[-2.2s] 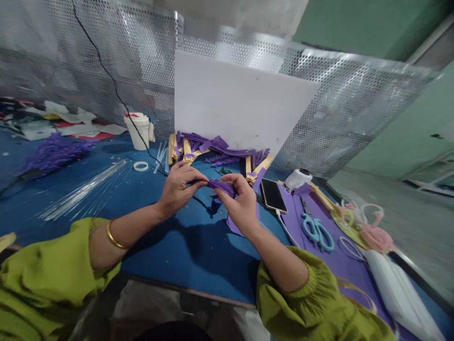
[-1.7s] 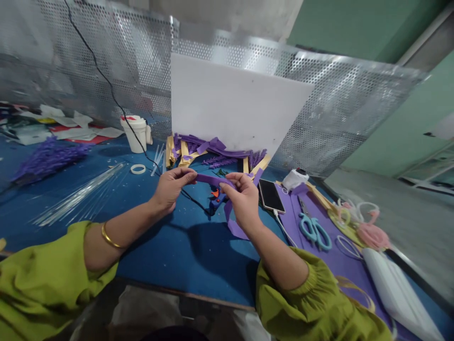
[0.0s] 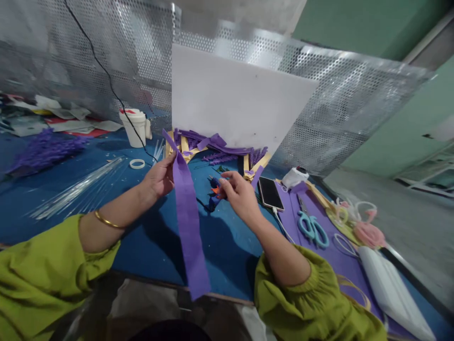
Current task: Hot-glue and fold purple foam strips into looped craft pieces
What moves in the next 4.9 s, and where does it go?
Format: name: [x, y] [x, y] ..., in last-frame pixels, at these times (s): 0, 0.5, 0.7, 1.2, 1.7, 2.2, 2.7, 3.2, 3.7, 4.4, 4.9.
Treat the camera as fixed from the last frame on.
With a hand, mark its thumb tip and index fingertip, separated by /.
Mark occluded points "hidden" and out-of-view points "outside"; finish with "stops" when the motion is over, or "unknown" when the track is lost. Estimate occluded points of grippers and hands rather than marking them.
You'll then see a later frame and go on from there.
long purple foam strip: [187, 208] [186, 211] [187, 211] [186, 212] [188, 212] stops
blue hot glue gun: [216, 190] [217, 188] [215, 187] [212, 188] [234, 171] [228, 175] [214, 184] stops
left hand: [180, 154]/[182, 157] [185, 158]/[185, 160] [186, 160]/[186, 162] [182, 156]/[182, 158] [188, 163]/[189, 162] [190, 164]/[191, 162] [189, 163]/[191, 164] [191, 163]/[193, 166] [191, 163]/[193, 165] [190, 162]/[191, 163] [188, 159]/[189, 163]
right hand: [220, 180]/[218, 177] [209, 189]/[225, 191] [211, 193]/[224, 190] [216, 195]/[219, 194] [228, 177]/[231, 177] [223, 183]/[221, 179] [209, 195]/[211, 193] [207, 196]/[211, 194] [208, 195]/[216, 199] [207, 194]/[219, 201] [207, 194]/[218, 202]

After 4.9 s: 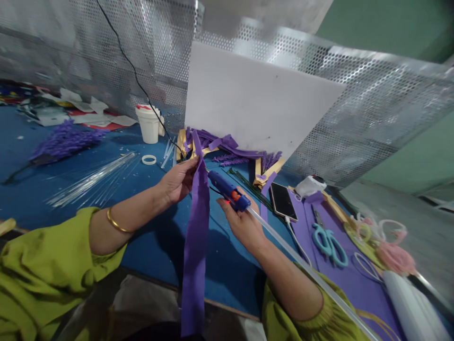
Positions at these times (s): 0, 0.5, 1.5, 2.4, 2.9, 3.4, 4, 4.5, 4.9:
blue hot glue gun: [228, 189] [226, 191] [226, 192] [223, 193] [222, 193] [222, 194] [221, 194] stops
left hand: [200, 159]/[202, 163] [197, 157]/[201, 160] [199, 159]/[203, 161] [203, 164]/[207, 168] [202, 164]/[205, 165] [200, 162]/[203, 163] [197, 157]/[199, 157] [193, 155]/[197, 154] [189, 152]/[193, 154]
right hand: [219, 197]/[229, 206] [216, 199]/[228, 207] [219, 200]/[222, 202] [220, 200]/[223, 199] [219, 199]/[224, 203] [217, 200]/[225, 206] [216, 201]/[224, 208] stops

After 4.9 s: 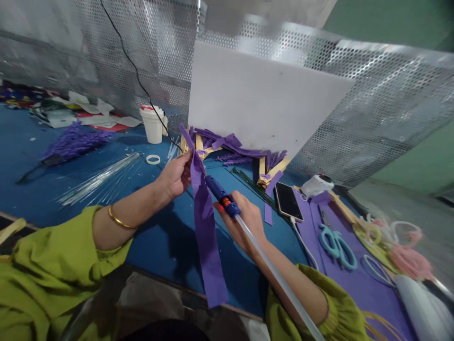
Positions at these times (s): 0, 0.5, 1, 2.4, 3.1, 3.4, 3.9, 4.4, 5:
long purple foam strip: [204, 211] [202, 210] [189, 207] [245, 189] [252, 188] [251, 186] [245, 190] [244, 192] [245, 198]
blue hot glue gun: [221, 195] [219, 195] [228, 192] [240, 200] stops
left hand: [193, 152]/[197, 154] [190, 149]/[193, 151] [193, 149]/[195, 152] [214, 165]/[208, 165] [221, 181]/[218, 177] [219, 180]/[217, 163] [224, 194]/[223, 197] [225, 193]/[224, 195] [227, 198]/[227, 196]
right hand: [218, 203]/[228, 210] [216, 205]/[228, 211] [221, 200]/[228, 205] [239, 191]/[244, 170] [246, 186]/[252, 190] [245, 187]/[249, 192] [239, 189]/[246, 194] [239, 189]/[247, 193] [234, 192]/[243, 198]

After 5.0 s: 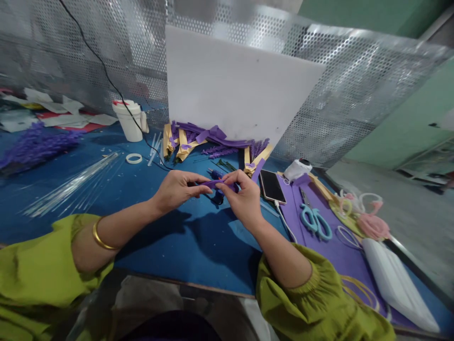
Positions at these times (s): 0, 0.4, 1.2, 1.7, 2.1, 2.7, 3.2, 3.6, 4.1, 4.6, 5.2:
long purple foam strip: [228, 187] [228, 186] [223, 191] [226, 189] [228, 184] [224, 183] [234, 179] [233, 182] [230, 188] [225, 191] [234, 183]
left hand: [212, 189]/[212, 187] [211, 183]/[212, 182] [212, 185]/[210, 187] [212, 184]/[210, 184] [208, 179]/[206, 181] [203, 168]/[202, 176] [186, 151]/[190, 159] [207, 172]/[205, 180] [211, 179]/[212, 180] [210, 182]/[210, 187] [207, 176]/[207, 179]
right hand: [218, 183]/[227, 187] [220, 184]/[224, 187] [214, 190]/[218, 192] [217, 186]/[222, 189] [223, 182]/[226, 185] [223, 183]/[227, 184] [229, 179]/[233, 182] [227, 180]/[231, 183] [220, 185]/[223, 188] [215, 190]/[219, 192] [226, 181]/[229, 184]

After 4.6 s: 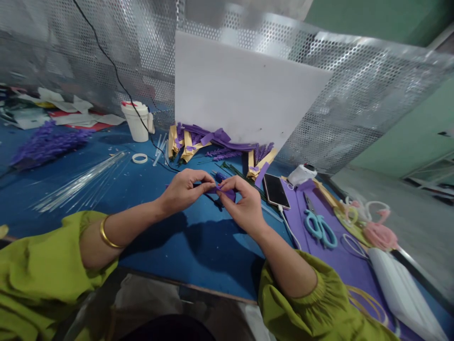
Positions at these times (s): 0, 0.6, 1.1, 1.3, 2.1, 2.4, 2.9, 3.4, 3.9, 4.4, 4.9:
long purple foam strip: [230, 194] [239, 186] [241, 185] [243, 177] [242, 179] [237, 186] [241, 173] [243, 171] [244, 171] [247, 170] [229, 186]
left hand: [216, 184]/[215, 190] [212, 178]/[212, 181] [207, 173]/[205, 179] [192, 157]/[192, 166] [199, 162]/[199, 166] [211, 174]/[209, 178] [177, 146]/[179, 165] [196, 162]/[189, 167] [203, 167]/[188, 171] [185, 149]/[185, 161] [215, 175]/[212, 178]
right hand: [220, 192]/[224, 195] [231, 184]/[235, 187] [234, 182]/[238, 185] [243, 176]/[247, 181] [240, 177]/[244, 182] [230, 184]/[233, 188] [246, 174]/[250, 178] [248, 174]/[252, 177] [247, 174]/[251, 177] [251, 171]/[256, 175] [226, 184]/[230, 188]

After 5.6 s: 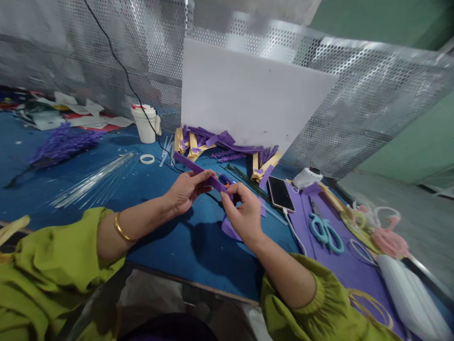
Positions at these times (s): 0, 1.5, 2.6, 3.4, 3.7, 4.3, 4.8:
long purple foam strip: [228, 194] [204, 211] [234, 209] [235, 208] [233, 207] [232, 212] [232, 206]
left hand: [214, 171]/[211, 175] [201, 175]/[202, 177] [206, 167]/[204, 169] [214, 171]/[213, 172] [208, 165]/[205, 167] [197, 159]/[196, 160] [216, 186]/[213, 187]
right hand: [224, 193]/[226, 200] [223, 163]/[217, 165] [223, 192]/[227, 200] [227, 190]/[229, 196] [226, 191]/[229, 197] [225, 194]/[227, 200] [227, 199]/[227, 204]

